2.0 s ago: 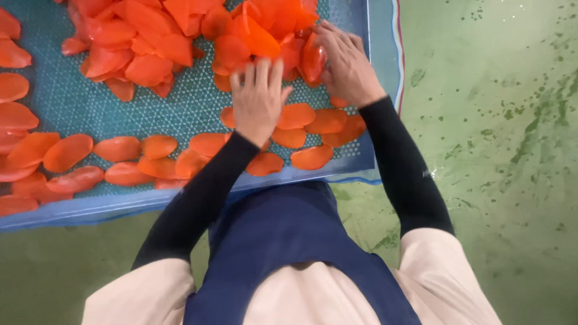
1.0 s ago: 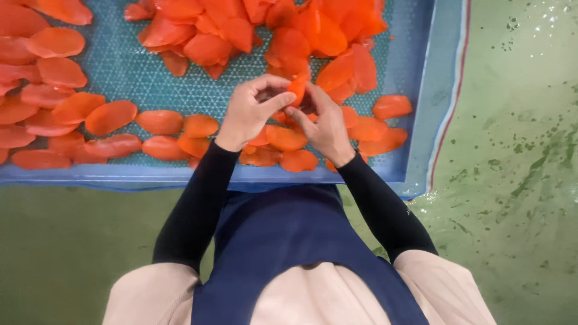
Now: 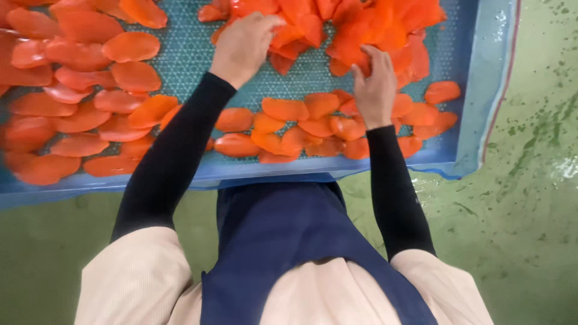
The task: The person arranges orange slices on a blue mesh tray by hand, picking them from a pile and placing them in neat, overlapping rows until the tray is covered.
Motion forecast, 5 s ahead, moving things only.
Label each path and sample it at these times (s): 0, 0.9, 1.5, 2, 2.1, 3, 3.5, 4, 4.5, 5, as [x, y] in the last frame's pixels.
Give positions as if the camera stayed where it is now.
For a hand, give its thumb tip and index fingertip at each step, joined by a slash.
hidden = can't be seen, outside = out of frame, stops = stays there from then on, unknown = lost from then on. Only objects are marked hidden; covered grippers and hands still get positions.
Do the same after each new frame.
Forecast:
heap of orange slices: [280, 25] [280, 25] [280, 25] [280, 25] [280, 25] [280, 25] [280, 25] [280, 25] outside outside
oval orange slice: hidden [194, 45] [133, 46] stops
broad orange slice: hidden [250, 60] [200, 82] [174, 87] [167, 80] [179, 50] hidden hidden hidden hidden
left hand: [271, 33]/[281, 24] [177, 39]/[190, 34] [211, 100]/[190, 62] [160, 95]/[156, 70] [152, 103]/[142, 80] [166, 80]/[165, 74] [214, 86]/[201, 64] [256, 15]/outside outside outside
right hand: [355, 66]/[363, 50] [273, 68]/[274, 58] [220, 85]/[211, 78] [169, 90]/[174, 90] [170, 76]/[174, 75] [221, 75]/[206, 55] [291, 80]/[301, 74] [281, 103]/[275, 89] [337, 12]/[317, 9] outside

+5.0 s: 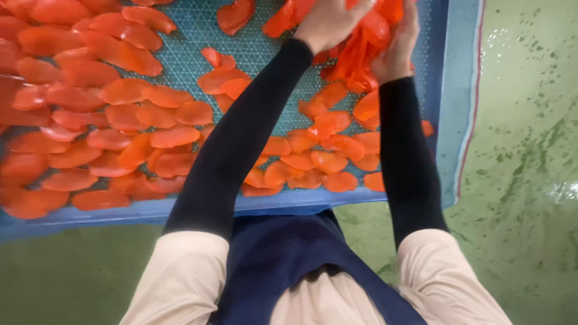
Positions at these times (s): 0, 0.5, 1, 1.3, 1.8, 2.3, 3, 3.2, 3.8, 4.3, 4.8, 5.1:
heap of orange slices: [361, 36] [323, 41] stops
oval orange slice: [221, 81] [237, 86] [200, 67] [146, 52] [143, 66] [168, 80] hidden hidden hidden hidden hidden hidden
small orange slice: hidden [263, 80] [244, 65] [211, 30] [204, 54] [263, 83] [309, 106] hidden hidden hidden hidden hidden
small glossy orange slice: hidden hidden hidden hidden hidden [213, 55] [220, 55] [201, 57] [194, 60] stops
round orange slice: hidden hidden hidden hidden hidden hidden [328, 90] [320, 98] [320, 103] [278, 111] hidden hidden
left hand: outside [231, 81]/[229, 61] [188, 63]/[185, 63] [132, 56]/[137, 44] [124, 57]/[142, 54] [177, 48]/[189, 45] [214, 60]/[213, 58] [192, 52]/[196, 49] [251, 123]/[250, 109] [266, 118]/[266, 99] [319, 143]/[317, 129] [346, 131]/[346, 109]
right hand: outside [306, 95]/[303, 77] [242, 70]/[242, 68] [200, 48]/[202, 29] [205, 60]/[202, 52] [262, 93]/[254, 74] [300, 112]/[305, 94] [316, 97]/[317, 91] [327, 109]/[321, 88] [286, 122]/[291, 106] [333, 136]/[332, 124] [370, 112]/[386, 105]

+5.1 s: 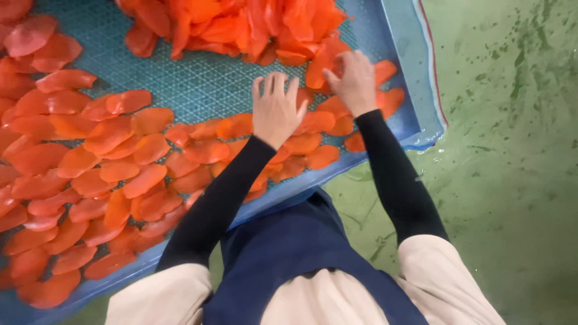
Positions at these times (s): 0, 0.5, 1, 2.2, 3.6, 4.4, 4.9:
oval orange slice: hidden [253, 75] [245, 106] stops
broad orange slice: [325, 68] [321, 76] [329, 81] [327, 78] hidden hidden hidden
large orange slice: hidden hidden hidden hidden hidden [259, 32] [228, 88]
oval orange slice: hidden hidden hidden hidden hidden [187, 97] [169, 93]
left hand: [304, 102]/[294, 80] [272, 84]/[269, 64] [333, 86]/[313, 61] [339, 93]/[331, 86] [321, 40]/[304, 24] [166, 111]/[166, 97] [157, 106]/[161, 113]
right hand: [323, 71]/[335, 57] [320, 97]/[313, 71] [339, 76]/[332, 71] [357, 74]/[358, 67] [345, 28]/[348, 10] [277, 30]/[275, 8] [243, 90]/[240, 83]

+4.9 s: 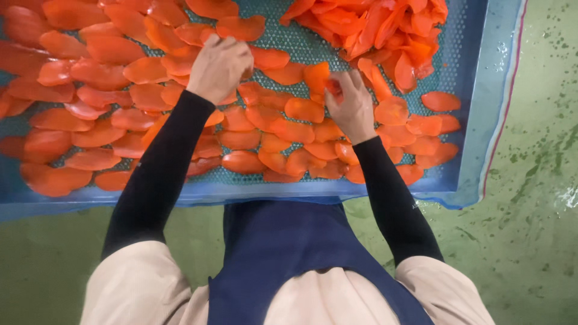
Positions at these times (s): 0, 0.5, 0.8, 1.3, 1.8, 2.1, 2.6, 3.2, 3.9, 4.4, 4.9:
large orange slice: [319, 79] [327, 71] [316, 83] [305, 95] [270, 130] [280, 121] [283, 104] [299, 88] hidden hidden hidden
oval orange slice: [266, 58] [274, 56] [275, 56] [261, 36] [261, 36] [261, 36] [261, 36] hidden hidden hidden hidden
long orange slice: hidden hidden hidden [376, 79] [376, 79] [376, 79] [376, 79] [376, 79] [331, 77] [344, 82] hidden
left hand: [245, 63]/[246, 71] [260, 61]/[266, 47] [267, 53]/[257, 53] [299, 77]/[305, 78] [280, 113]/[294, 115] [291, 113]/[301, 112] [291, 97]/[284, 88] [271, 39]/[280, 17] [340, 82]/[341, 71] [337, 70]/[343, 67] [320, 75]/[319, 58]
right hand: [331, 87]/[332, 79] [336, 77]/[344, 66] [339, 87]/[332, 82] [315, 96]/[315, 91] [287, 124]/[282, 124] [299, 120]/[290, 119] [299, 96]/[295, 99] [327, 91]/[315, 92] [341, 101]/[343, 80] [364, 102]/[363, 91] [378, 72]/[385, 64]

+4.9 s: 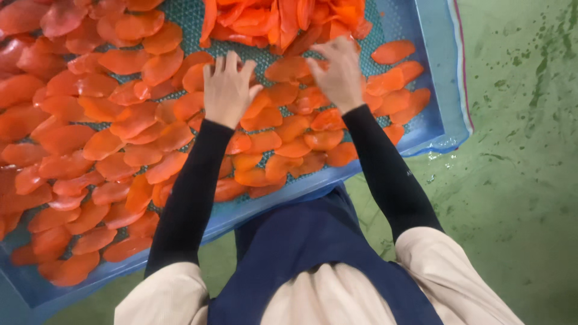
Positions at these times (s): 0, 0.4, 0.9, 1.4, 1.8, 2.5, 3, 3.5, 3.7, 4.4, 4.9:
heap of orange slices: [284, 20] [284, 20] [284, 20] [284, 20] [284, 20] [284, 20] [284, 20] [284, 20] [284, 20] outside outside
thin orange slice: hidden hidden hidden outside [370, 6] outside [345, 69] [384, 117] [386, 117] hidden hidden
left hand: [259, 82]/[248, 68] [310, 74]/[306, 55] [330, 28]/[329, 28] [343, 54]/[335, 40] [314, 58]/[317, 37] outside [340, 49]/[340, 55] [366, 140]/[357, 131] [340, 120]/[331, 109] [259, 19]/outside outside
right hand: [311, 57]/[314, 46] [357, 28]/[351, 28] [378, 45]/[378, 31] outside [379, 32]/[385, 23] outside [358, 72]/[346, 67] [397, 126]/[392, 114] [380, 116]/[375, 100] [271, 27]/outside outside

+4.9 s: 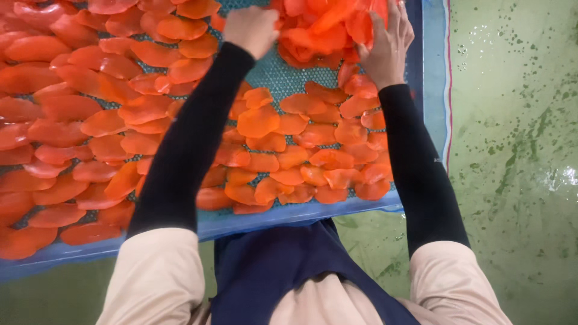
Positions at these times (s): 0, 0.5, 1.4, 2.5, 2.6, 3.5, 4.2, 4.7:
heap of orange slices: [330, 29] [347, 34] stops
broad orange slice: hidden hidden hidden hidden hidden [293, 49] [291, 71] [278, 66]
left hand: [279, 28]/[271, 23] [251, 69]/[262, 66] [272, 52]/[263, 55] [212, 56]/[207, 43] [211, 61]/[208, 40] [220, 34]/[222, 15] [229, 60]/[231, 57] [274, 86]/[255, 65]
right hand: [360, 39]/[368, 13] [315, 70]/[302, 45] [294, 96]/[297, 85] [297, 96]/[292, 80] [299, 82]/[295, 74] [298, 86]/[295, 91] [287, 78]/[297, 66] [286, 67]/[290, 64]

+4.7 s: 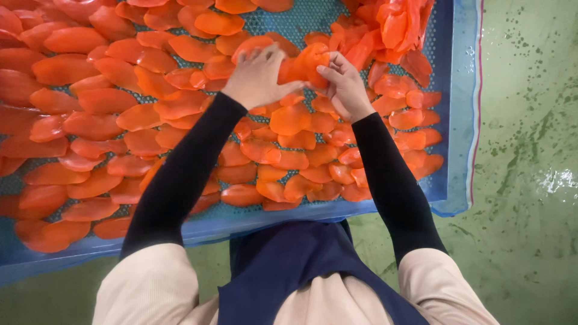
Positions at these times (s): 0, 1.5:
left hand: [305, 85]/[284, 63] [315, 69]/[304, 43]
right hand: [319, 66]/[323, 64] [346, 39]/[354, 41]

